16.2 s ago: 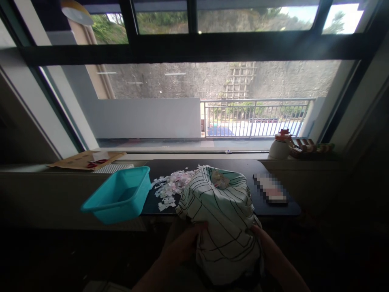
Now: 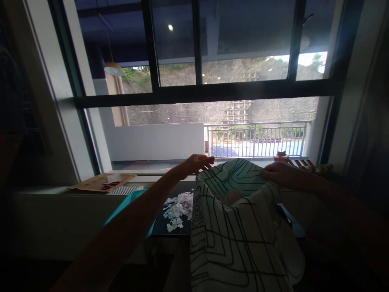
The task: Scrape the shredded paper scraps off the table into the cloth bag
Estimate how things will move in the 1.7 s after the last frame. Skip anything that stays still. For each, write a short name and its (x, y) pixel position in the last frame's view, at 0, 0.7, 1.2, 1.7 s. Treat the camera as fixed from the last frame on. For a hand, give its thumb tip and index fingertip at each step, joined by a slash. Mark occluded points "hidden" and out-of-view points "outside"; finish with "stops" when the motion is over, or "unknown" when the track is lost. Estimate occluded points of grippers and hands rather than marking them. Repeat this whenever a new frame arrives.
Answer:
white and mint cloth bag with black lines: (238, 223) (203, 187) (200, 187) hidden
left hand: (216, 164)/(215, 170) (199, 147)/(199, 146) (187, 141)/(188, 140) unknown
right hand: (260, 174)/(271, 182) (249, 187)/(246, 185) (241, 190)/(237, 186) (257, 192)/(256, 180)

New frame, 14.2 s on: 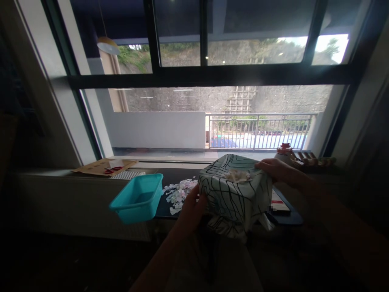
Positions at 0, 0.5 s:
white and mint cloth bag with black lines: (235, 191) (239, 263)
right hand: (253, 165)/(257, 168) (270, 249)/(272, 263)

